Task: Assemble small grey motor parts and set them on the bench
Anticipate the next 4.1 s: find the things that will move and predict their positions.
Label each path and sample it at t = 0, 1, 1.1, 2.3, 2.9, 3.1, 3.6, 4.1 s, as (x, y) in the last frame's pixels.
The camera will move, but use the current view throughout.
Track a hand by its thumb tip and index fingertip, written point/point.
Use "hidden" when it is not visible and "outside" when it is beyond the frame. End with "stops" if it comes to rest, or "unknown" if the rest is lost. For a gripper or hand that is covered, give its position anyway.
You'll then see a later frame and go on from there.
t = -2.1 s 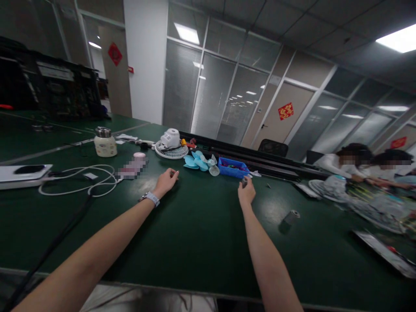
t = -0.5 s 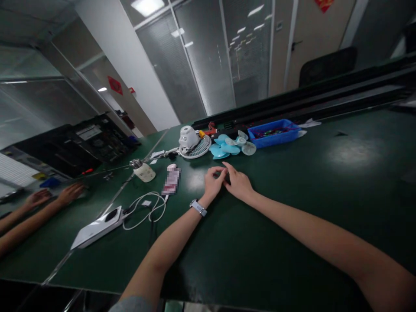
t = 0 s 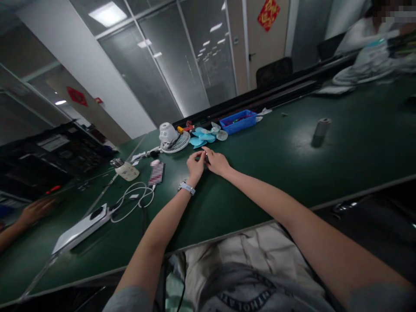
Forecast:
small grey cylindrical motor part: (206, 159) (260, 135) (262, 134) (264, 133) (263, 133) (264, 135) (207, 161) (208, 163)
left hand: (203, 152)/(204, 152) (200, 158)/(200, 159) (198, 158)/(199, 159) (195, 160)/(196, 160) (196, 161)/(196, 161) (196, 161)/(196, 161) (198, 154)/(198, 157) (205, 155)/(205, 158)
right hand: (207, 161)/(203, 147) (257, 138)/(264, 125) (262, 137)/(270, 125) (266, 128)/(260, 124) (262, 131)/(262, 125) (259, 138)/(268, 127) (206, 167)/(205, 153) (206, 169)/(208, 155)

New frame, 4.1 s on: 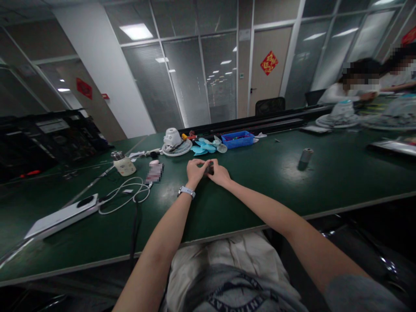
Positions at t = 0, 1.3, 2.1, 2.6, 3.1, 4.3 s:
small grey cylindrical motor part: (209, 169) (262, 154) (262, 155) hidden hidden (262, 154)
left hand: (208, 161)/(207, 164) (205, 169)/(204, 169) (195, 165)/(192, 164) stops
right hand: (206, 174)/(209, 162) (259, 158)/(266, 150) (202, 176)/(199, 174) (254, 148)/(250, 146) (262, 149)/(258, 146) (257, 156)/(265, 150)

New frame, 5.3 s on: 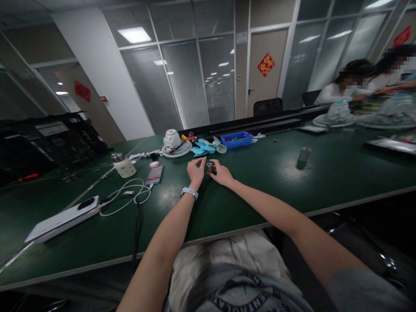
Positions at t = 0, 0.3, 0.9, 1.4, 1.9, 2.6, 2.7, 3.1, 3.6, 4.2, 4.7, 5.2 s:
small grey cylindrical motor part: (211, 168) (214, 166) (262, 154) (262, 154) (262, 154) (262, 154) (262, 154) (260, 153) (256, 151) (209, 169) stops
left hand: (205, 159)/(205, 160) (204, 169)/(203, 170) (202, 166)/(201, 167) (194, 164)/(194, 165) (196, 165)/(195, 166) (196, 165)/(197, 166) (197, 165)/(197, 166) (197, 165)/(197, 166) (198, 164)/(198, 166) (208, 162)/(207, 164) (209, 163)/(208, 161) (203, 160)/(202, 160)
right hand: (209, 174)/(210, 161) (211, 170)/(214, 157) (259, 157)/(268, 148) (204, 175)/(202, 170) (221, 162)/(213, 161) (264, 148)/(259, 144) (264, 148)/(260, 144) (263, 148)/(260, 145) (250, 154)/(257, 145) (206, 174)/(208, 160) stops

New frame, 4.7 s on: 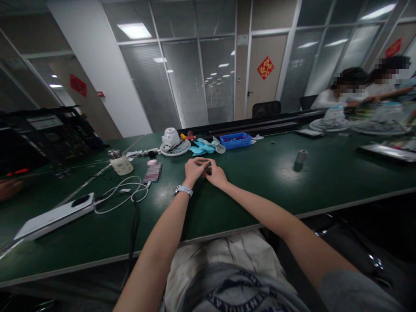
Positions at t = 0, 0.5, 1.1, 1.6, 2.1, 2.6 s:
small grey cylindrical motor part: (208, 169) (206, 168) (221, 160) (259, 154) stops
left hand: (208, 162)/(207, 161) (202, 159)/(201, 159) (202, 167)/(199, 167) (197, 162)/(197, 166) (189, 163)/(189, 163) (191, 164)/(191, 164)
right hand: (203, 173)/(206, 160) (204, 173)/(206, 160) (217, 162)/(222, 151) (256, 156)/(264, 148) (195, 182)/(195, 177) (194, 180)/(194, 174)

